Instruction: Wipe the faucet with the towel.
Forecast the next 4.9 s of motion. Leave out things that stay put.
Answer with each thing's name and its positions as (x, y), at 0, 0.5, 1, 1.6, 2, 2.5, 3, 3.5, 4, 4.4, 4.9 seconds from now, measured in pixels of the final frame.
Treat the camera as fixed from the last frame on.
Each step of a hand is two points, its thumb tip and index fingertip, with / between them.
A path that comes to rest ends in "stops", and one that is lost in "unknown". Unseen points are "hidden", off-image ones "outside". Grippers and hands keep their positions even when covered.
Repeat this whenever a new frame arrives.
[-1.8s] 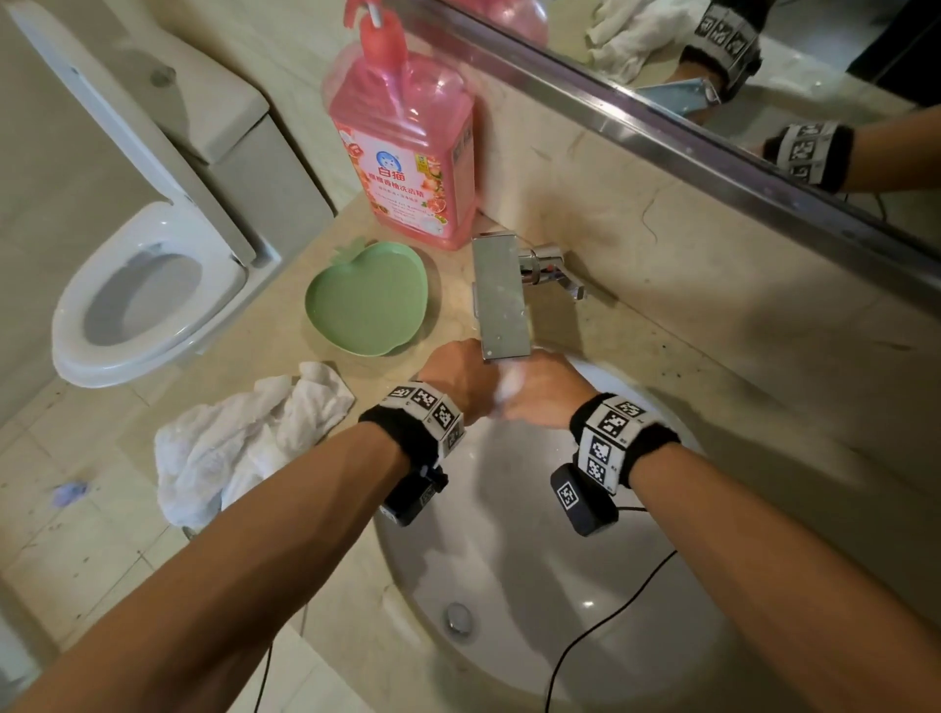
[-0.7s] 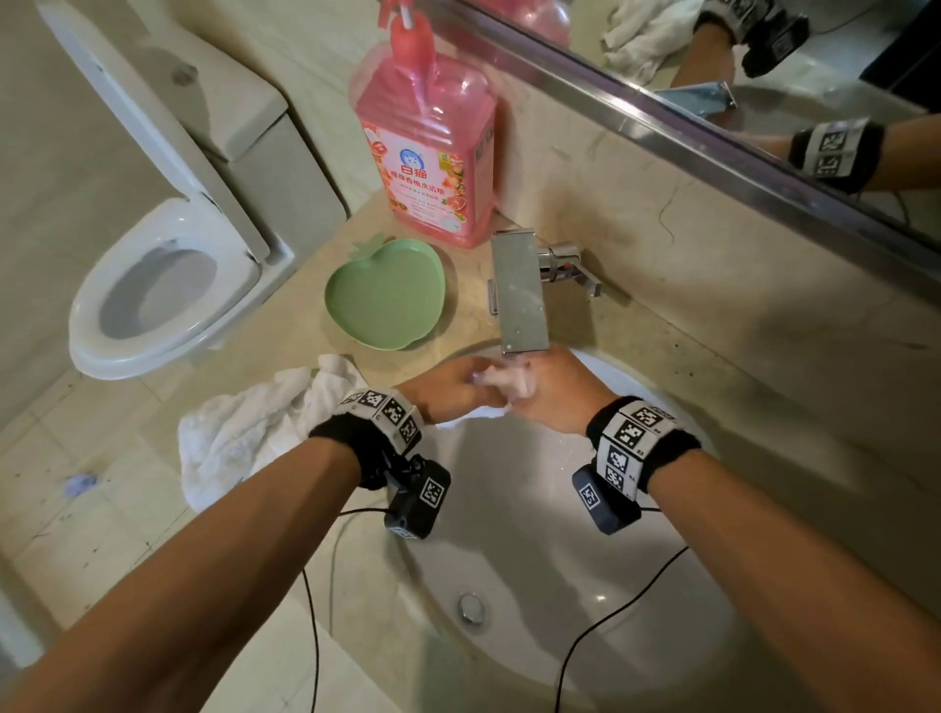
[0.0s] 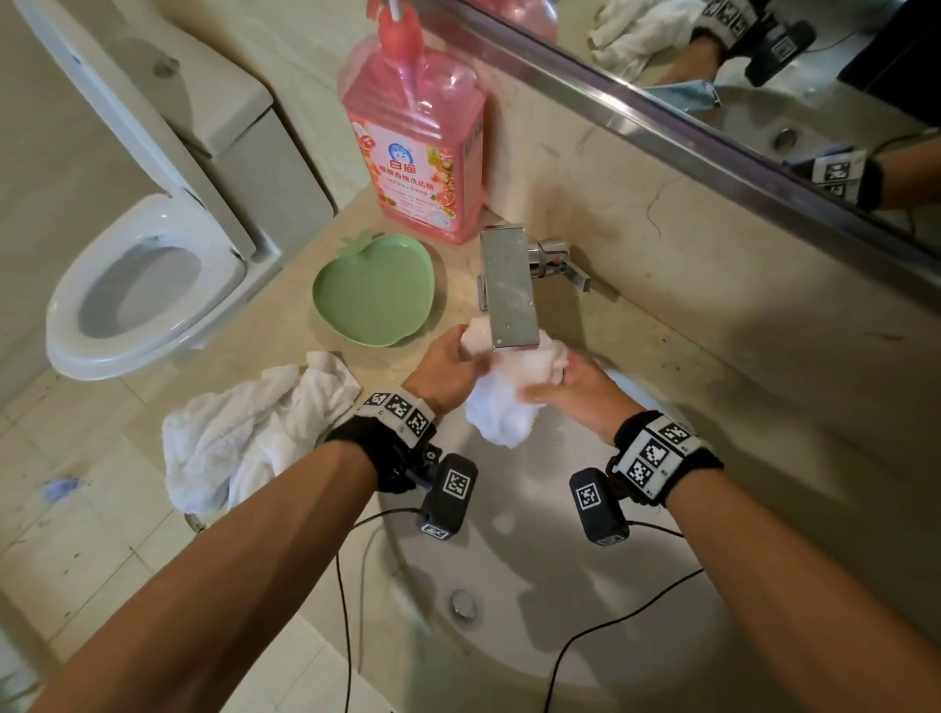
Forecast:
small white towel: (507, 385) (514, 387) (506, 384) (504, 372) (520, 376) (521, 376) (518, 375) (497, 369) (497, 382) (500, 384) (488, 385)
left hand: (491, 354)/(488, 336) (466, 366)/(485, 348) (495, 399)/(471, 361) (509, 405)/(500, 370) (503, 377)/(513, 359) (510, 375)/(508, 366) (528, 392)/(524, 353) (505, 386)/(478, 353) (492, 356)/(475, 354) (470, 366)/(476, 338) (450, 358)/(457, 359)
right hand: (517, 393)/(518, 359) (557, 372)/(529, 362) (545, 362)/(518, 359) (533, 373)/(525, 348) (520, 411)/(523, 341) (511, 387)/(513, 375) (519, 397)/(506, 365) (505, 389)/(509, 334) (508, 392)/(501, 351) (549, 383)/(522, 364) (518, 354)/(505, 360)

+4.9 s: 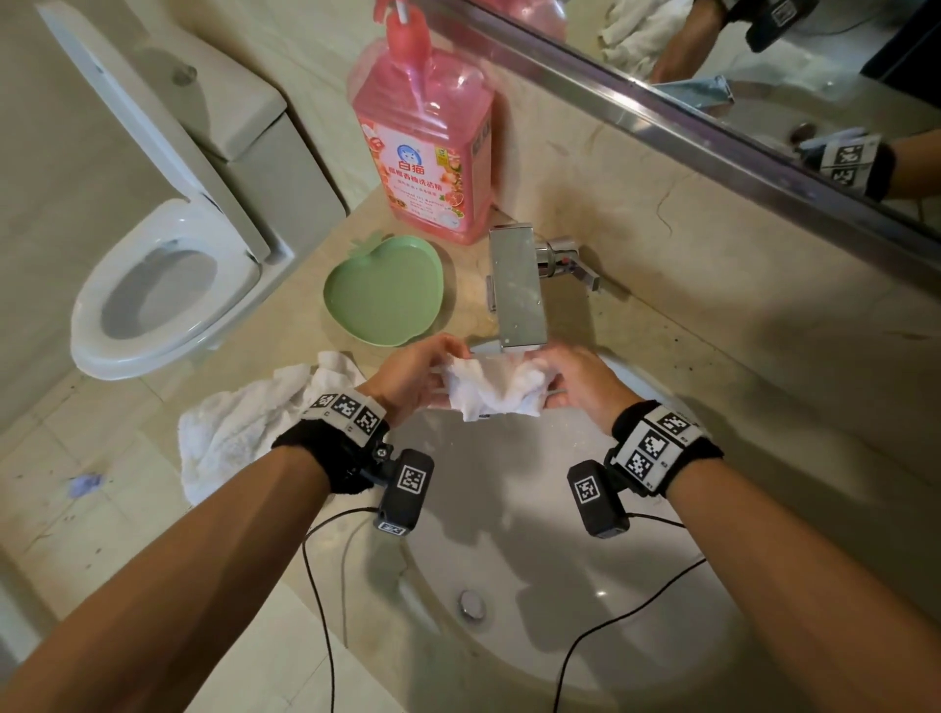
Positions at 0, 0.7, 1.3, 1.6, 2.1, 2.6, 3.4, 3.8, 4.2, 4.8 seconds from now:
small white towel: (497, 385) (532, 373) (516, 375) (528, 376) (531, 370) (493, 373) (506, 398) (500, 380) (514, 391) (514, 382)
left hand: (460, 358)/(466, 359) (536, 394)/(525, 379) (497, 379)/(487, 368) (518, 363)/(515, 357) (437, 377)/(428, 356) (472, 350)/(468, 336) (509, 379)/(517, 361) (488, 335)/(490, 342) (471, 374)/(482, 348) (497, 415)/(480, 365)
right hand: (528, 354)/(515, 360) (566, 377)/(549, 355) (493, 406)/(489, 351) (516, 388)/(520, 375) (518, 396)/(521, 358) (498, 382)/(504, 341) (505, 381)/(500, 362) (519, 398)/(514, 352) (562, 386)/(539, 367) (548, 380)/(539, 339)

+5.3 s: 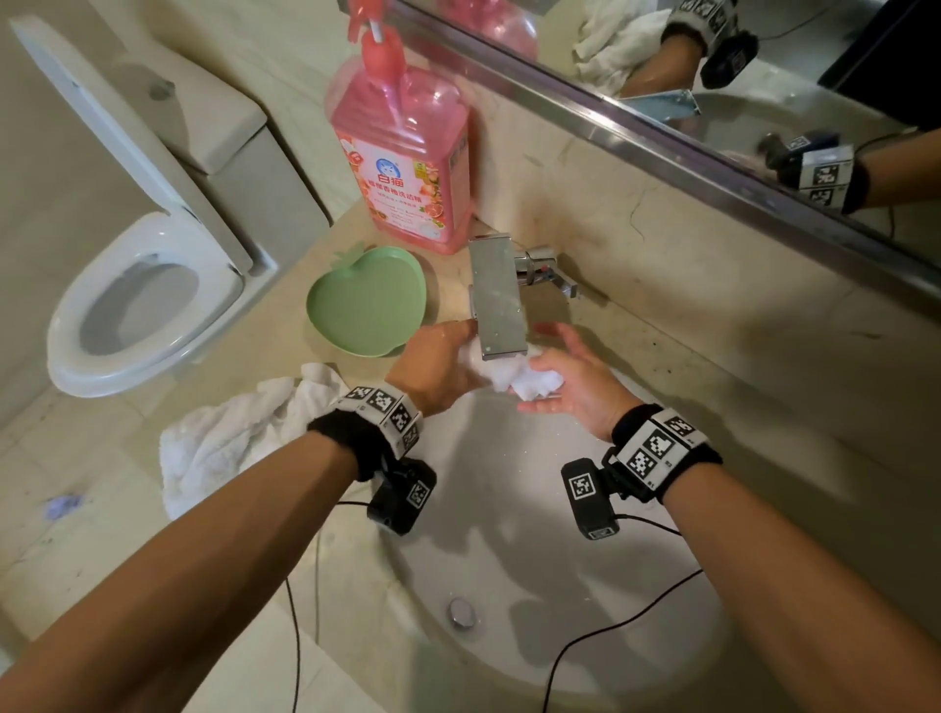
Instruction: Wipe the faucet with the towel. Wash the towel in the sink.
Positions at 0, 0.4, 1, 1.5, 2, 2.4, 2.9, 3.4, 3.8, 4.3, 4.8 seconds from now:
small white towel: (515, 373) (463, 379) (513, 364) (471, 483) (454, 553) (470, 549) (470, 540) (482, 547) (487, 548) (495, 590) (488, 591)
left hand: (499, 379)/(490, 341) (466, 418)/(462, 374) (502, 393)/(492, 351) (443, 440)/(470, 395) (425, 496)/(454, 468) (407, 570)/(412, 551) (444, 518)/(486, 444) (454, 503)/(475, 485) (463, 544)/(464, 525) (469, 506)/(483, 477) (475, 554)/(478, 535)
right hand: (528, 365)/(526, 335) (488, 391)/(473, 353) (534, 361)/(559, 287) (473, 486)/(487, 438) (448, 549)/(486, 517) (500, 536)/(503, 513) (462, 523)/(471, 498) (474, 543)/(501, 533) (494, 541)/(507, 527) (474, 569)/(490, 547) (504, 556)/(517, 558)

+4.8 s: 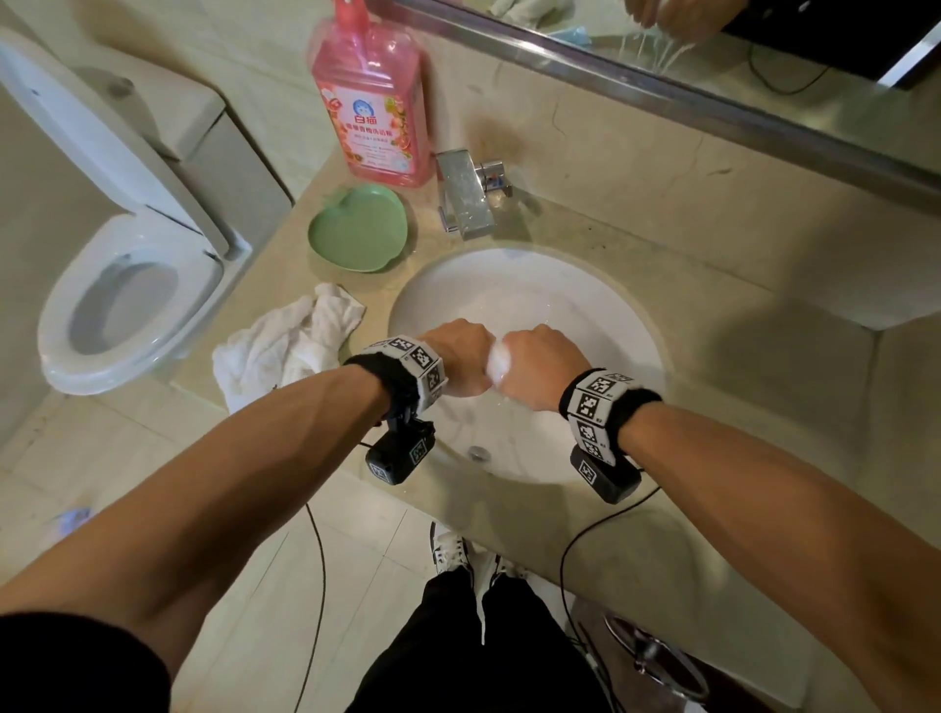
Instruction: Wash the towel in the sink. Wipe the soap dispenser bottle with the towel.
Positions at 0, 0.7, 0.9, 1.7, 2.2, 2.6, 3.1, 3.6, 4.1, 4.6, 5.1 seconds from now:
small white towel: (498, 362) (491, 336) (492, 348) (572, 454) (645, 546) (627, 527) (629, 517) stops
white towel with small logo: (319, 328) (319, 328) (319, 328) (319, 328) (319, 328) (319, 328) (319, 328) (335, 347) (336, 308) (359, 269) (374, 292)
left hand: (483, 374)/(482, 368) (462, 315)/(453, 282) (471, 315)/(474, 292) (560, 401)/(555, 419) (622, 537)/(641, 495) (598, 525)/(612, 475) (381, 399)/(375, 381) (285, 354)/(285, 348) (289, 293)/(302, 311) (331, 275)/(341, 269) (331, 257)/(333, 271)
right hand: (504, 370)/(513, 374) (490, 343)/(500, 343) (496, 342)/(502, 336) (627, 474)/(647, 423) (689, 581)/(680, 543) (667, 556)/(667, 528) (462, 412)/(459, 407) (304, 371)/(327, 363) (258, 240)/(267, 252) (317, 209)/(334, 178) (339, 237)/(351, 212)

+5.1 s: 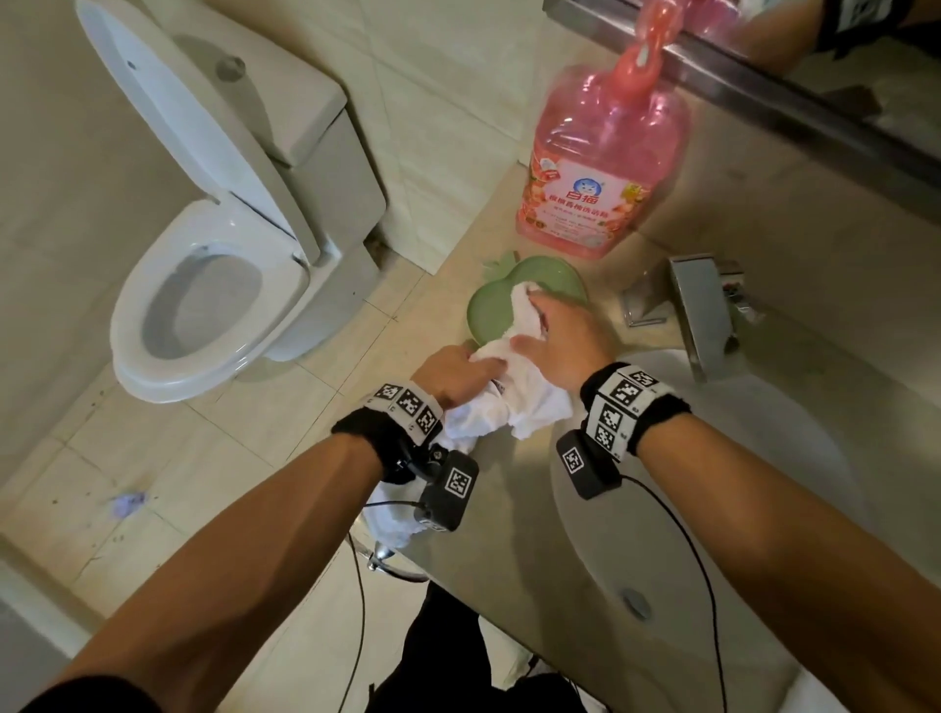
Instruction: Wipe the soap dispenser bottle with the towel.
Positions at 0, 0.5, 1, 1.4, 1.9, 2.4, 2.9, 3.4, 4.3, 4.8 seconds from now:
white towel with small logo: (518, 375) (534, 369) (698, 458) (848, 520) (876, 524) (815, 609) (870, 609) (840, 530) (784, 616) (850, 518)
left hand: (502, 359)/(490, 363) (543, 376)/(543, 374) (672, 498)/(649, 480) (846, 520)/(813, 510) outside/(915, 434) outside outside outside/(886, 544) outside/(914, 558) outside/(895, 523)
right hand: (512, 331)/(524, 295) (558, 319)/(566, 292) (776, 440)/(771, 433) outside outside outside outside outside outside/(936, 635) outside

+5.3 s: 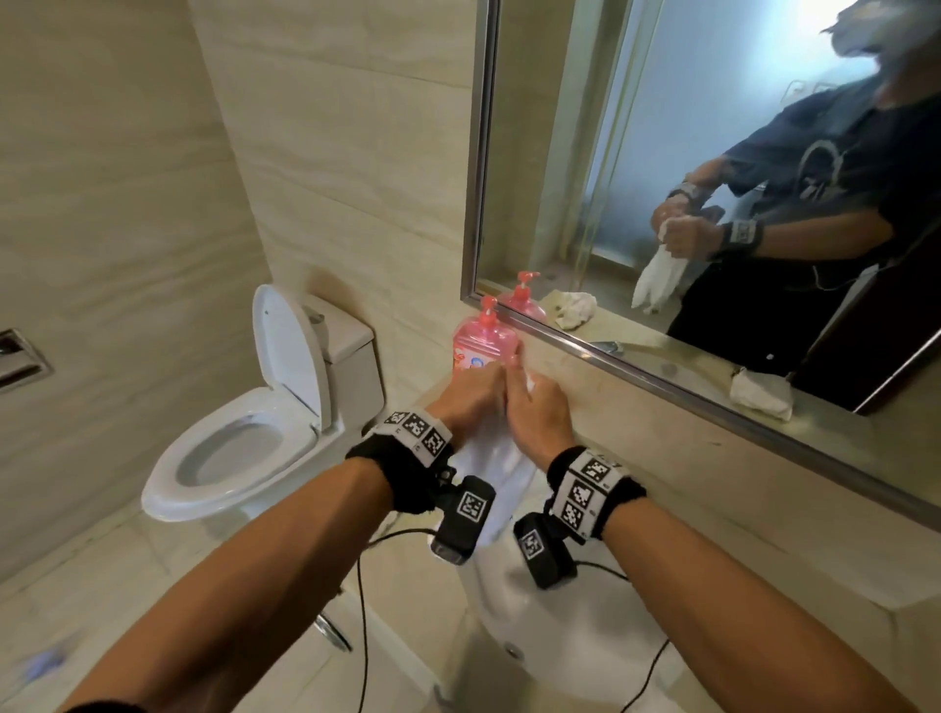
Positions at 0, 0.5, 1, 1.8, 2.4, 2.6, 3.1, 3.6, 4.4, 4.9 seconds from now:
white towel with small logo: (496, 456) (497, 451) (503, 431) (501, 424) (494, 435) (495, 430) (485, 409) (504, 382) (496, 431) (483, 421)
left hand: (508, 362)/(517, 382) (457, 418)/(457, 419) (512, 346)/(526, 382) (486, 379)/(476, 403) (520, 393)/(521, 404) (448, 452)/(457, 416) (450, 383)/(457, 386) (505, 353)/(517, 387) (476, 427)/(464, 406) (485, 367)/(489, 392)
right hand: (510, 355)/(501, 398) (521, 445)/(540, 429) (516, 342)/(505, 377) (538, 391)/(540, 394) (522, 359)/(517, 384) (495, 413)/(503, 396) (520, 423)/(521, 419) (511, 356)/(509, 364) (521, 454)/(520, 434) (481, 478)/(514, 461)

